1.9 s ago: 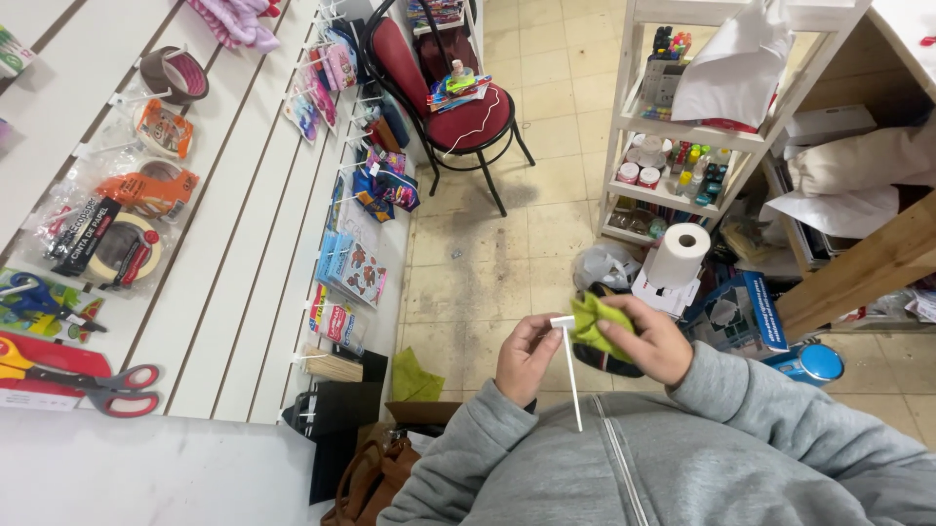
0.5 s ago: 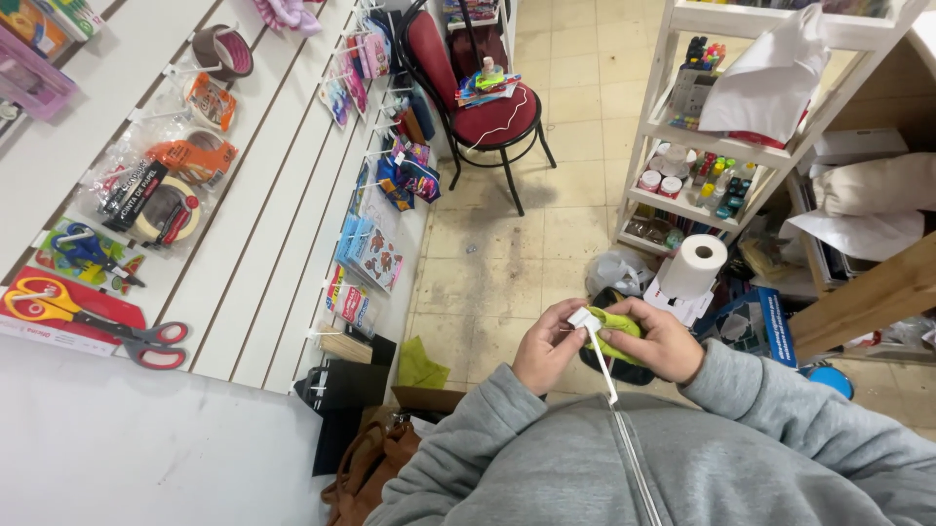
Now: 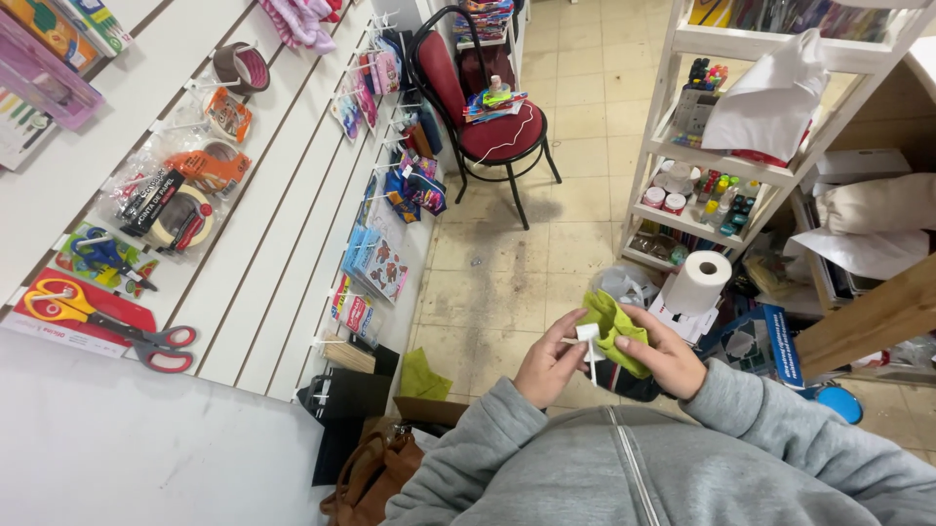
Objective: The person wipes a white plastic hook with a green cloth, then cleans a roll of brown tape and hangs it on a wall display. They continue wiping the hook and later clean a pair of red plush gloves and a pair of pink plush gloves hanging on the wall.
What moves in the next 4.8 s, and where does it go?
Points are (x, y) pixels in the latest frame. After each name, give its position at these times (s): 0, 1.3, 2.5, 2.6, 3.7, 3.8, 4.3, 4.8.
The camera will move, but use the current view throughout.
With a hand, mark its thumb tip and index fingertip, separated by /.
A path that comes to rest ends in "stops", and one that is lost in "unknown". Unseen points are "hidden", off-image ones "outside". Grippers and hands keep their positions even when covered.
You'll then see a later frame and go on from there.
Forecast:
white plastic hook: (591, 348) (591, 357) (584, 333) (583, 330) (527, 314) (537, 323) (567, 345) (578, 348)
green cloth: (614, 330) (610, 345) (609, 371) (605, 369) (607, 376) (607, 345) (596, 359) (606, 371)
left hand: (581, 345)/(582, 307) (579, 348)/(575, 331) (577, 345)/(576, 329) (575, 339)/(570, 327) (499, 309)/(493, 298) (505, 313)/(498, 302) (563, 345)/(566, 332) (572, 349)/(572, 334)
right hand: (623, 342)/(612, 310) (612, 349)/(603, 328) (602, 345)/(589, 356) (601, 345)/(589, 356) (603, 358)/(594, 368) (613, 335)/(601, 334) (599, 367)/(583, 337) (605, 360)/(595, 354)

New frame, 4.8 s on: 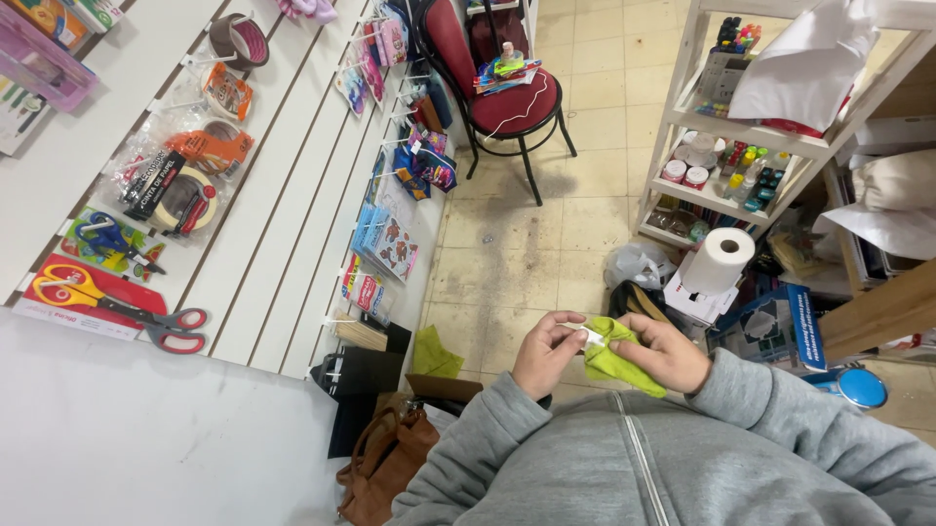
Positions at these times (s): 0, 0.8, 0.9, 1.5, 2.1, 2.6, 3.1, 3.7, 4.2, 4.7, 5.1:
white plastic hook: (588, 335) (588, 359) (596, 372) (602, 332) (622, 339) (613, 343) (616, 350) (600, 345) (611, 322) (591, 320) (586, 318)
green cloth: (617, 358) (616, 322) (611, 346) (627, 345) (639, 342) (638, 350) (634, 357) (633, 354) (628, 359) (622, 365) (623, 365)
left hand: (582, 335)/(582, 319) (582, 333)/(588, 326) (593, 344)/(602, 337) (592, 335)/(590, 316) (607, 337)/(610, 325) (605, 330)/(608, 325) (604, 342)/(609, 332) (591, 331)/(596, 319) (594, 341)/(596, 325) (568, 316)/(563, 304) (559, 307)/(553, 297)
right hand: (616, 347)/(606, 340) (622, 340)/(617, 301) (617, 365)/(599, 327) (625, 347)/(620, 323) (634, 344)/(629, 325) (629, 347)/(622, 323) (629, 351)/(620, 332) (627, 347)/(617, 334) (621, 340)/(608, 359) stops

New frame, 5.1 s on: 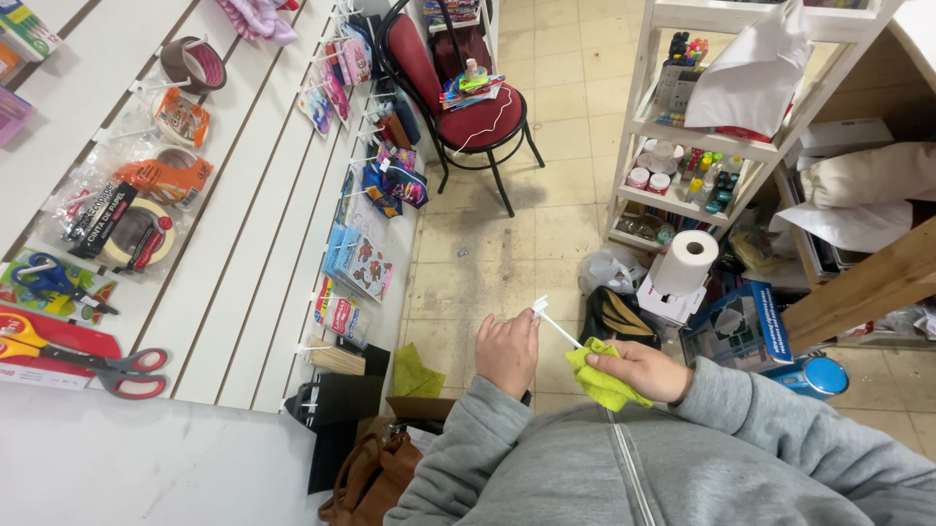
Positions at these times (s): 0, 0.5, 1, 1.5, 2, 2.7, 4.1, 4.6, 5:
white plastic hook: (563, 332) (536, 328) (603, 362) (576, 351) (564, 340) (584, 355) (564, 337) (590, 369) (564, 368)
green cloth: (603, 376) (605, 382) (606, 364) (603, 382) (610, 358) (619, 333) (612, 338) (606, 371) (590, 369)
left hand: (536, 322)/(530, 312) (508, 319)/(503, 309) (578, 356)/(575, 343) (566, 339)/(558, 336) (547, 335)/(539, 339) (554, 334)/(549, 327) (542, 326)/(546, 325) (580, 356)/(585, 364) (560, 364)/(567, 369)
right hand: (592, 360)/(583, 376) (594, 372)/(591, 381) (600, 349)/(590, 363) (599, 386)/(592, 383) (609, 357)/(598, 345) (628, 327)/(612, 309) (626, 328)/(603, 312) (608, 380)/(590, 350) (591, 359)/(579, 343)

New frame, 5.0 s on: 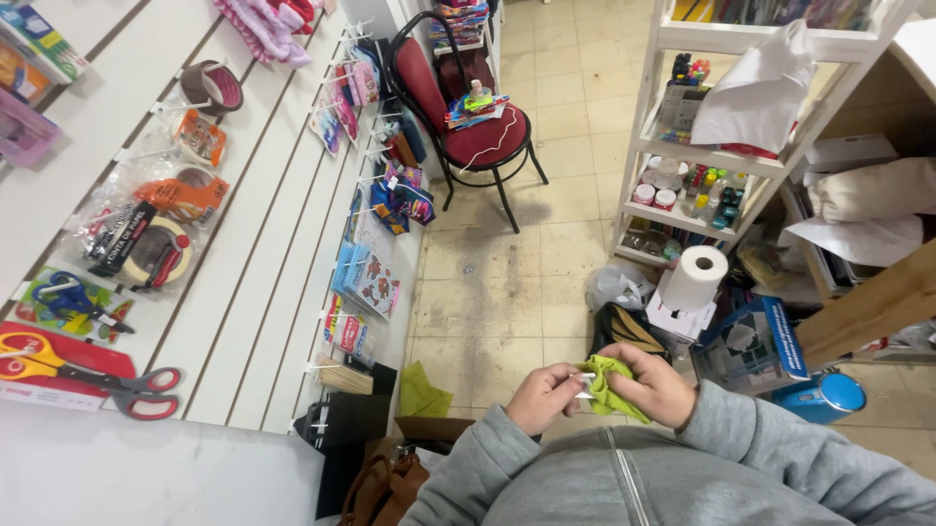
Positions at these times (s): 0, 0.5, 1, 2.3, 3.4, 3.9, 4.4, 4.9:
white plastic hook: (584, 386) (544, 384) (583, 319) (557, 209) (544, 207) (542, 210) (548, 224) (572, 249)
green cloth: (611, 387) (563, 383) (603, 311) (566, 205) (557, 206) (555, 205) (565, 221) (589, 244)
left hand: (580, 382)/(587, 387) (539, 368)/(546, 380) (580, 302)/(587, 313) (554, 198)/(553, 209) (548, 200)/(543, 213) (546, 194)/(547, 210) (548, 208)/(551, 216) (544, 191)/(547, 199)
right hand: (611, 377)/(598, 361) (563, 385)/(552, 364) (605, 313)/(595, 293) (567, 211)/(566, 193) (557, 206)/(558, 197) (550, 210)/(557, 196) (560, 227)/(562, 215) (587, 252)/(589, 237)

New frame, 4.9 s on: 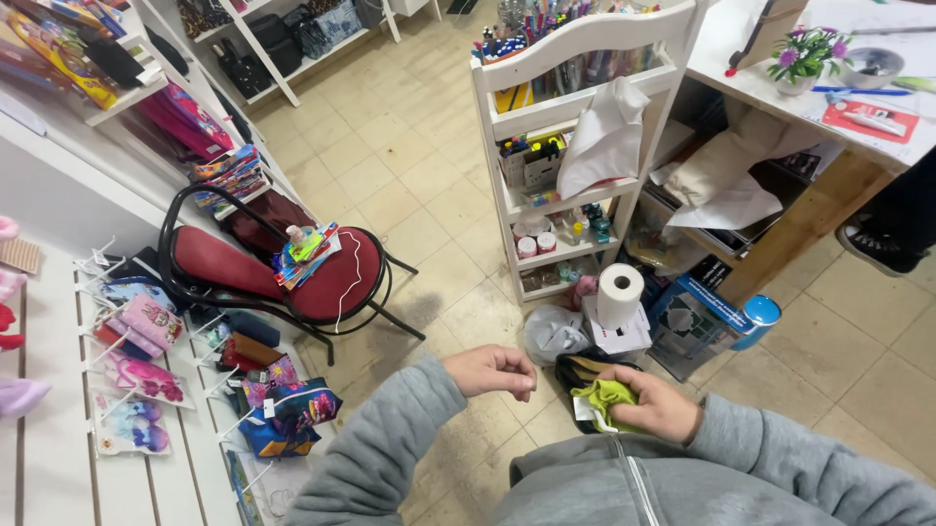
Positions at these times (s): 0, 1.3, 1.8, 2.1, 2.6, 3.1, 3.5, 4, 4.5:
white plastic hook: (592, 418) (527, 403) (499, 405) (502, 391) (555, 395) (542, 407) (492, 408) (525, 390) (596, 403)
green cloth: (605, 400) (540, 387) (523, 380) (532, 368) (594, 362) (582, 374) (526, 382) (560, 379) (624, 388)
left hand: (528, 383)/(532, 386) (457, 381)/(460, 386) (506, 390)/(525, 354) (510, 377)/(523, 355) (567, 378)/(573, 360) (552, 389)/(558, 364) (506, 394)/(509, 372) (539, 385)/(535, 359) (590, 390)/(582, 371)
right hand: (614, 414)/(596, 390) (547, 400)/(533, 379) (527, 390)/(517, 367) (549, 362)/(542, 346) (706, 289)/(689, 305) (641, 299)/(643, 323) (535, 361)/(535, 375) (564, 387)/(549, 362) (622, 396)/(608, 379)

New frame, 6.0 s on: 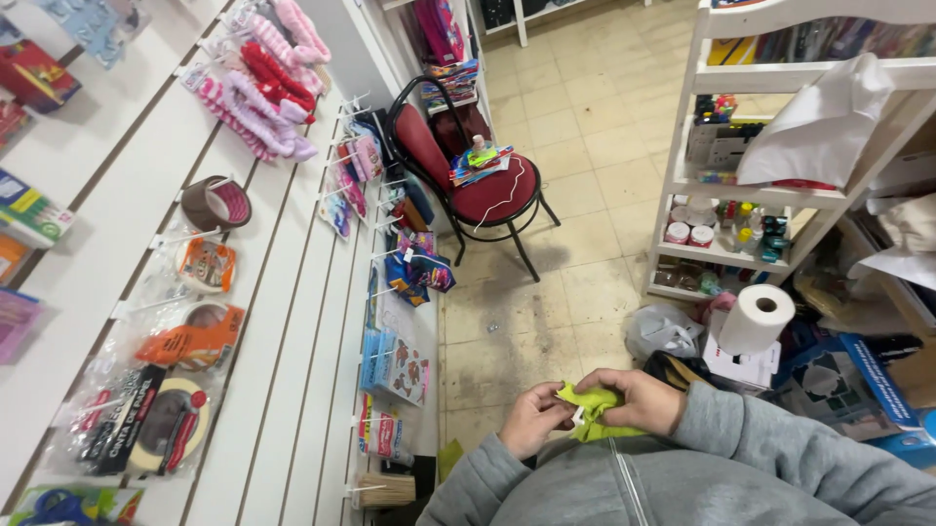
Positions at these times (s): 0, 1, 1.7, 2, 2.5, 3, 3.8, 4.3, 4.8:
white plastic hook: (578, 418) (440, 387) (515, 304) (516, 299) (486, 261) (415, 246) (249, 176) (218, 158) (218, 158)
green cloth: (595, 411) (478, 403) (484, 297) (496, 297) (492, 251) (440, 224) (273, 169) (228, 142) (253, 158)
left hand: (568, 405)/(569, 388) (428, 394)/(419, 391) (484, 311)/(483, 309) (500, 302)/(499, 301) (477, 267)/(479, 266) (408, 247)/(406, 249) (312, 200)/(278, 202) (327, 201)/(308, 203) (342, 197)/(329, 202)
right hand: (607, 421)/(578, 393) (473, 395)/(476, 408) (490, 288)/(475, 293) (494, 293)/(485, 301) (495, 246)/(481, 247) (441, 222)/(427, 220) (279, 171)/(261, 166) (237, 145)/(217, 136) (264, 160)/(236, 153)

